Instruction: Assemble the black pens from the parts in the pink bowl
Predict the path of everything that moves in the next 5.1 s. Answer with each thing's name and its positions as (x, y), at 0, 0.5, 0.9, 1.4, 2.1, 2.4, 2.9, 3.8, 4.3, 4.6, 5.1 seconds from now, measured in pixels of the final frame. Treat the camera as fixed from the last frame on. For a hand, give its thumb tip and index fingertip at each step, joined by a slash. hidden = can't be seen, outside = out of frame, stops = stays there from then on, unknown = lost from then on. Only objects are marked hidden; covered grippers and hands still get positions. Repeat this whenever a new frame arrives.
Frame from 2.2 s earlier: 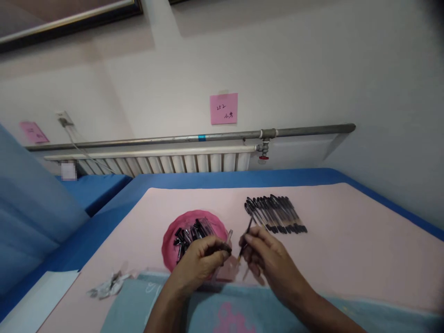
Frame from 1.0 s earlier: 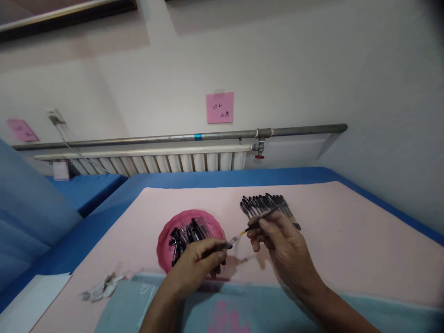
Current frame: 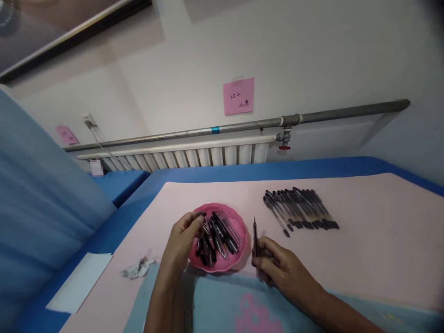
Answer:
clear pen barrel (pen body): (256, 250) (254, 260) (253, 260) (254, 267) (251, 269) (251, 270) (248, 266) (254, 266) (256, 254) stops
black pen grip: hidden hidden hidden (208, 221) (221, 232) (222, 234) (231, 239) (242, 241) hidden hidden hidden
left hand: (205, 215)/(207, 216) (213, 251)/(215, 251) (213, 254)/(215, 249) (213, 223)/(209, 220) (221, 231)/(218, 224) (222, 230)/(218, 224) (233, 235)/(229, 229) (246, 238)/(241, 228) (200, 228)/(202, 226) (209, 228)/(214, 228) (209, 234)/(214, 229)
right hand: (254, 256)/(259, 260) (254, 268)/(260, 267) (254, 270)/(259, 269) (248, 272)/(241, 270) (243, 273)/(242, 279) (242, 272)/(242, 279) (243, 269)/(242, 274) (246, 255)/(249, 260) (251, 252)/(256, 258) (250, 252)/(253, 257) (249, 254)/(250, 258)

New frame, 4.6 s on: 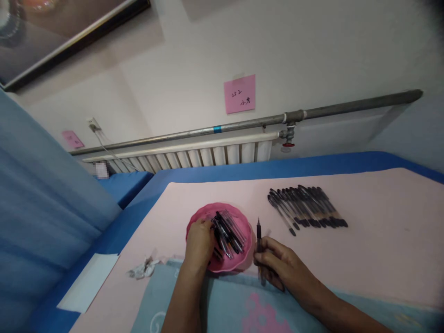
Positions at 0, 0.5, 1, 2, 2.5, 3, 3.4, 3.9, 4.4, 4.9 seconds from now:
clear pen barrel (pen body): (261, 254) (259, 256) (262, 249) (278, 233) (276, 232) (278, 230) (276, 231) (275, 231) (272, 240) (269, 241)
left hand: (213, 228)/(219, 228) (214, 234)/(219, 229) (217, 232)/(218, 232) (258, 249)/(250, 247) (257, 247)/(249, 246) (259, 246)/(250, 246) (258, 245)/(250, 246) (263, 247)/(254, 249) (191, 218)/(193, 218) (209, 221)/(213, 221)
right hand: (256, 252)/(258, 257) (255, 254)/(256, 258) (257, 248)/(262, 254) (269, 231)/(272, 236) (270, 231)/(266, 232) (267, 232)/(265, 237) (264, 236)/(261, 233) (264, 232)/(264, 240) (262, 239)/(264, 248) (260, 242)/(262, 249)

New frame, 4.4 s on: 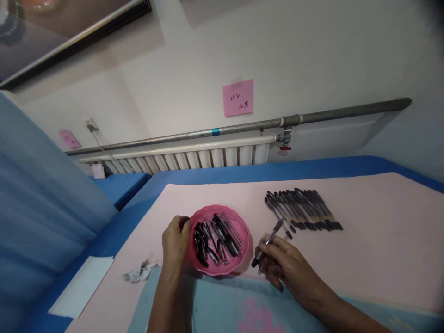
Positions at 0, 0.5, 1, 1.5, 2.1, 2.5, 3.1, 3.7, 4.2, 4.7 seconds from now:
clear pen barrel (pen body): (268, 242) (266, 243) (266, 245) (254, 271) (253, 273) (249, 262) (246, 255) (246, 252) stops
left hand: (188, 220)/(190, 220) (206, 223)/(210, 223) (210, 223)/(213, 220) (223, 223)/(221, 220) (225, 228)/(226, 225) (230, 227)/(228, 224) (229, 223)/(227, 224) stops
right hand: (258, 241)/(261, 250) (256, 245)/(259, 252) (256, 244)/(258, 253) (246, 267)/(254, 283) (246, 269)/(250, 284) (245, 265)/(253, 271) (247, 268)/(252, 265) (247, 262)/(251, 263) (250, 255)/(254, 267) (250, 260)/(255, 265)

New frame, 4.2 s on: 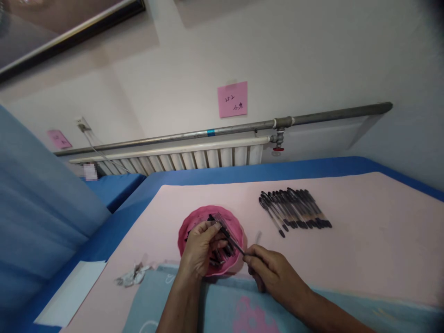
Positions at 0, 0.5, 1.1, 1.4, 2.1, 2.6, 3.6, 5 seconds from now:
clear pen barrel (pen body): (240, 250) (240, 250) (238, 254) (239, 255) (243, 255) (242, 257) (238, 266) (272, 220)
left hand: (222, 223)/(220, 223) (221, 222)/(219, 224) (222, 223)/(220, 224) (213, 219)/(214, 220) (195, 229)/(198, 229) (204, 235)/(200, 237) (214, 222)/(211, 225) (200, 232)/(204, 230)
right hand: (244, 254)/(249, 266) (245, 259)/(250, 264) (243, 266)/(246, 270) (241, 266)/(245, 271) (243, 273)/(245, 270) (243, 274)/(245, 271) (238, 273)/(235, 276) (251, 268)/(249, 276)

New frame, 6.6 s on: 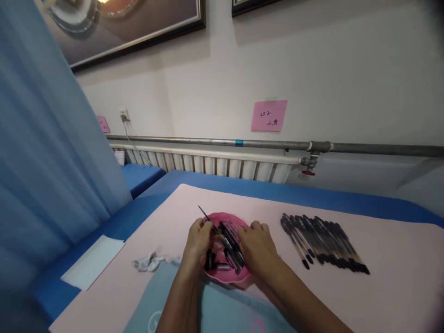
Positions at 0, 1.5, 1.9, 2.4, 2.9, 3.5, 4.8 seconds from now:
black ink refill: (207, 217) (200, 213) (237, 196) (245, 208) (248, 206) (246, 208) hidden
clear pen barrel (pen body): hidden (227, 239) (240, 230) (246, 227) (250, 226) (249, 227) (229, 236)
left hand: (214, 223)/(213, 224) (209, 216)/(204, 217) (204, 212)/(203, 213) (207, 221)/(209, 219) (229, 233)/(233, 234) (231, 235)/(237, 234) (220, 216)/(217, 215)
right hand: (241, 239)/(239, 240) (237, 246)/(226, 243) (240, 232)/(237, 228) (246, 230)/(244, 223) (249, 228)/(247, 222) (249, 229)/(246, 224) (236, 244)/(226, 238)

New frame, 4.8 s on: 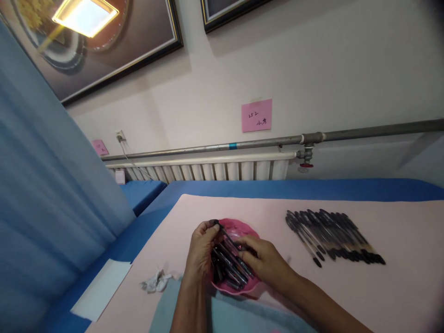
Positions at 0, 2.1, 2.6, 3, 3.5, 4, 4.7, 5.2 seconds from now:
clear pen barrel (pen body): (232, 244) (239, 238) (233, 240) (228, 245) (229, 246) stops
left hand: (221, 225)/(218, 224) (227, 252)/(232, 248) (213, 226)/(211, 223) (212, 225)/(210, 223) (219, 226)/(214, 229) stops
right hand: (240, 252)/(229, 246) (242, 242)/(235, 232) (240, 249)/(230, 240) (236, 256)/(226, 253) (237, 254)/(230, 251) (237, 247)/(232, 246) stops

